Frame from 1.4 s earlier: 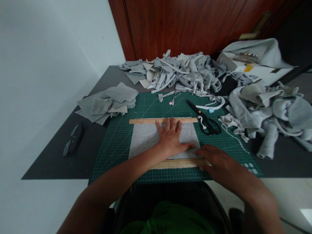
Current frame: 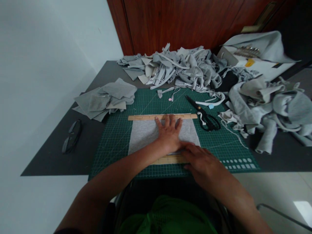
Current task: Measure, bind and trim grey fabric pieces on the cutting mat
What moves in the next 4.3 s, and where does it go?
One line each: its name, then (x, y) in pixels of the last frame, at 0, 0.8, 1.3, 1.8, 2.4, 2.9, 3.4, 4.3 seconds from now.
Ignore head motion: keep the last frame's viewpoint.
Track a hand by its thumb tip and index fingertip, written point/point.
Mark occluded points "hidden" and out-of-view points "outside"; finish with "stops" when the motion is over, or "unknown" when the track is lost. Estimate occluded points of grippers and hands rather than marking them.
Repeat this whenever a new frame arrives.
left hand: (193, 141)/(180, 119) (194, 138)/(179, 118) (193, 136)/(180, 118) (190, 135)/(179, 119) (188, 129)/(179, 117) (187, 130)/(178, 116) (184, 132)/(177, 117) (184, 132)/(176, 117)
right hand: (191, 163)/(180, 158) (193, 162)/(187, 158) (185, 171)/(177, 167) (170, 169)/(172, 163) (165, 165)/(156, 158) (161, 162)/(153, 156) (162, 163)/(153, 158) (161, 162)/(154, 156)

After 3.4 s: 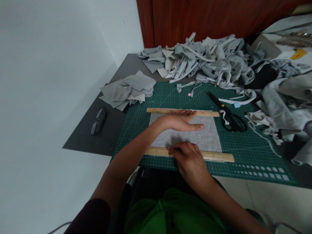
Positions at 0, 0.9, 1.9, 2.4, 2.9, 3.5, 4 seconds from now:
left hand: (204, 128)/(196, 112) (204, 127)/(195, 112) (202, 118)/(196, 108) (202, 132)/(199, 134) (177, 138)/(180, 139) (170, 149)/(181, 154) (184, 150)/(181, 151)
right hand: (177, 155)/(168, 149) (176, 154)/(169, 148) (174, 154)/(169, 150) (174, 154)/(168, 151) (180, 154)/(170, 153) (211, 153)/(204, 155) (216, 154)/(211, 155)

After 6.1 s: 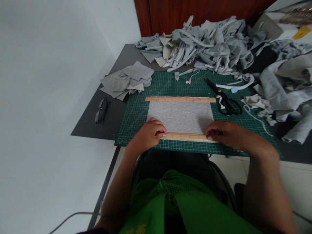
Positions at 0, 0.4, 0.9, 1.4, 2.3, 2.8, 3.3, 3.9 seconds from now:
left hand: (165, 134)/(168, 137) (177, 133)/(177, 135) (186, 137)/(185, 140) (185, 136)/(185, 139) stops
right hand: (210, 137)/(205, 138) (208, 138)/(206, 138) (209, 138)/(206, 137) (216, 136)/(210, 136) (219, 136)/(214, 137) (218, 137)/(214, 137) (218, 137)/(214, 137) (224, 118)/(220, 118)

